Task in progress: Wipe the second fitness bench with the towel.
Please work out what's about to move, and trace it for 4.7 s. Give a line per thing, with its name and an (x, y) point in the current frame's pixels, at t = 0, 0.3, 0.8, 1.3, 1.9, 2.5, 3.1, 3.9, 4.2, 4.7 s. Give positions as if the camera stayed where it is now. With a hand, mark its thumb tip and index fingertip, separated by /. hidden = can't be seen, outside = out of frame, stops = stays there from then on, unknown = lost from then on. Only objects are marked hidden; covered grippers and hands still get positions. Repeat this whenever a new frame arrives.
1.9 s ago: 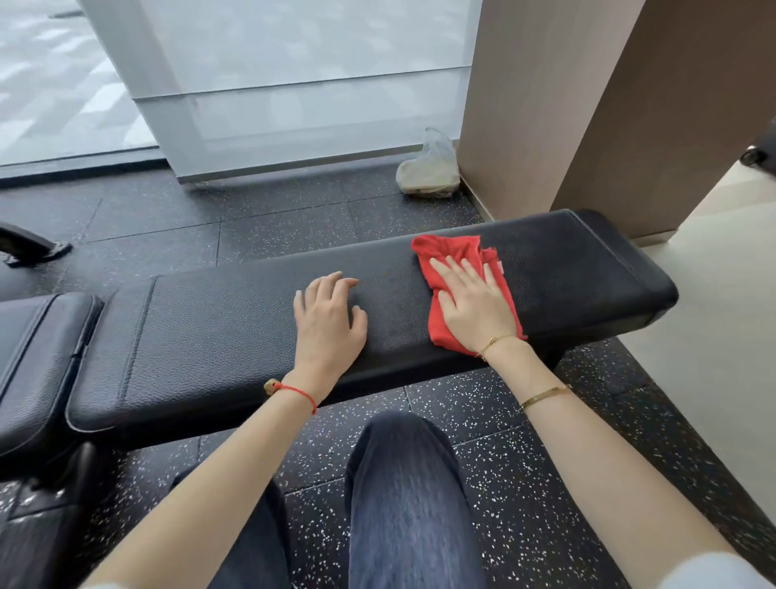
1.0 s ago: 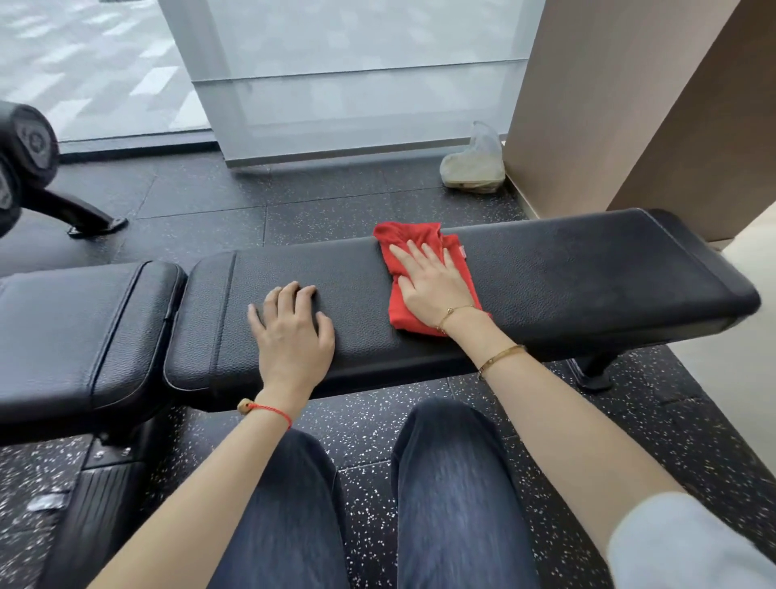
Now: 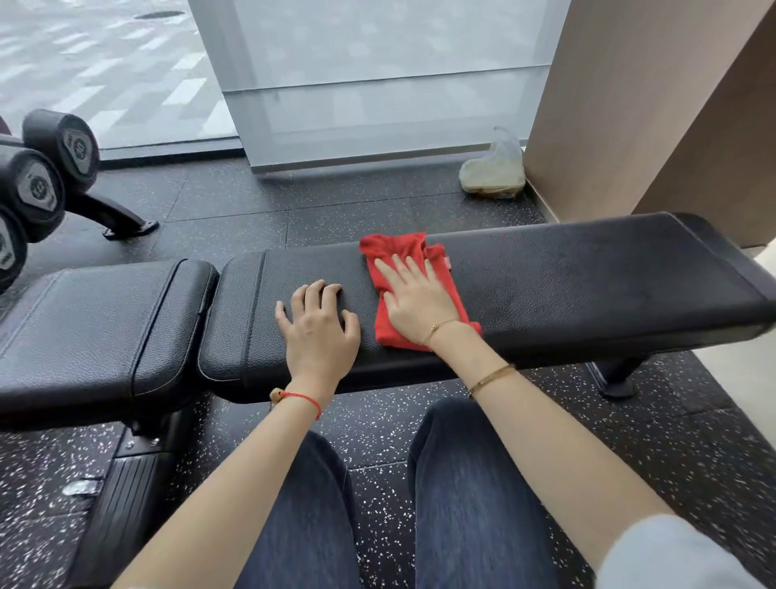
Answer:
red towel: (415, 291) (462, 317) (572, 299) (667, 297) (689, 250) (657, 276) (636, 241) (622, 274) (589, 263) (430, 276)
left hand: (345, 314)/(336, 293) (343, 313)/(335, 291) (428, 301)/(425, 278) (504, 293)/(498, 265) (513, 292)/(504, 268) (515, 290)/(504, 268) (512, 291)/(504, 269) (507, 290)/(502, 269) (415, 294)/(413, 271) (339, 309)/(332, 290)
right hand: (388, 291)/(382, 257) (441, 315)/(433, 277) (549, 285)/(554, 255) (646, 279)/(651, 252) (665, 239)/(672, 218) (629, 269)/(631, 240) (611, 228)/(612, 208) (598, 263)/(603, 237) (562, 253)/(567, 227) (402, 274)/(396, 244)

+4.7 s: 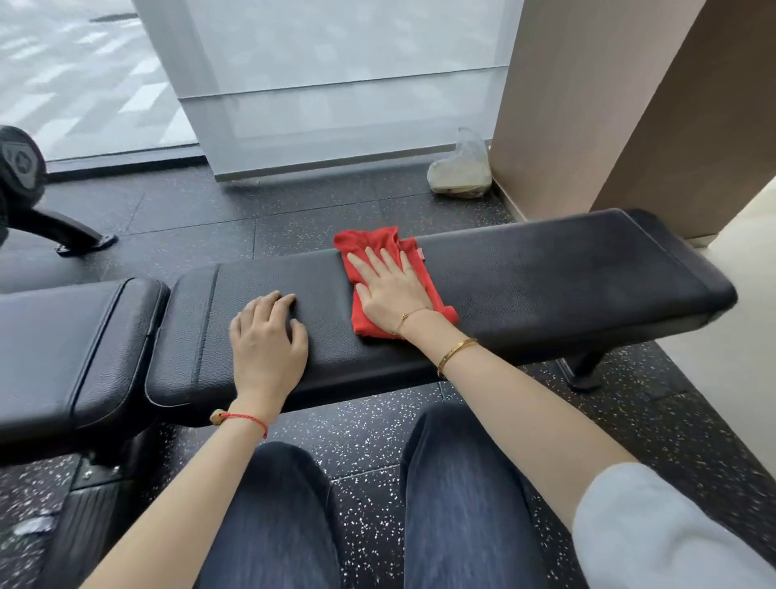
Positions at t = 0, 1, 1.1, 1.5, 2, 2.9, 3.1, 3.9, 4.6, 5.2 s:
red towel: (388, 283) (368, 298) (372, 312) (492, 278) (383, 318) (345, 299) (351, 270) (433, 304) (354, 308) (351, 308)
left hand: (293, 323)/(288, 303) (295, 325)/(287, 302) (294, 325)/(286, 301) (295, 324)/(287, 300) (285, 323)/(277, 300) (208, 338)/(204, 315) (210, 339)/(205, 315) (229, 336)/(227, 313) (289, 324)/(287, 306) (288, 326)/(285, 306)
right hand: (359, 283)/(352, 252) (338, 302)/(327, 267) (344, 316)/(331, 280) (467, 271)/(469, 243) (361, 321)/(347, 285) (323, 301)/(312, 266) (323, 269)/(322, 240) (408, 300)/(403, 266) (325, 313)/(318, 269) (351, 317)/(379, 291)

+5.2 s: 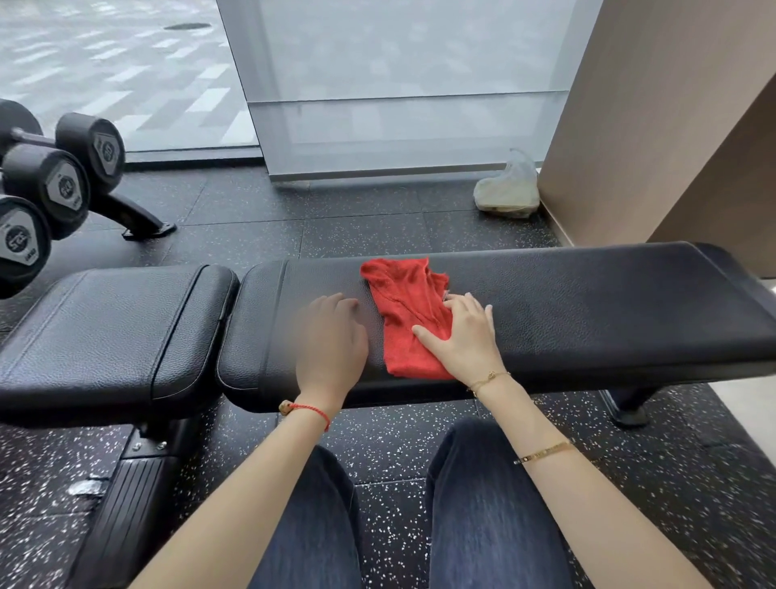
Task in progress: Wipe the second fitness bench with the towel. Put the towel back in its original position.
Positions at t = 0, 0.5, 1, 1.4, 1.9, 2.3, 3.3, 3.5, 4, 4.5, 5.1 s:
red towel: (413, 316) (409, 315) (402, 310) (434, 261) hidden hidden hidden hidden hidden hidden hidden
left hand: (352, 326)/(349, 307) (352, 325)/(350, 305) (349, 325)/(346, 306) (321, 294)/(324, 271) unknown
right hand: (415, 325)/(441, 302) (424, 310)/(436, 297) (419, 301)/(424, 271) (449, 253)/(453, 200) unknown

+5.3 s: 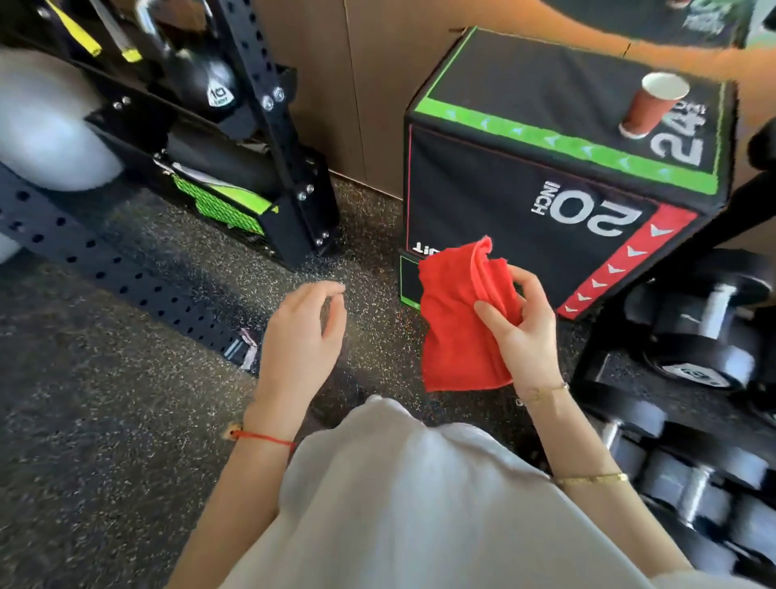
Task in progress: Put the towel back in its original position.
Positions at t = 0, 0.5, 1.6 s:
red towel: (467, 317) (440, 194) (498, 81)
left hand: (335, 300)/(341, 290) (357, 164)/(364, 164) (449, 62)/(455, 63)
right hand: (479, 306)/(494, 273) (450, 184)/(469, 163) (503, 85)/(529, 67)

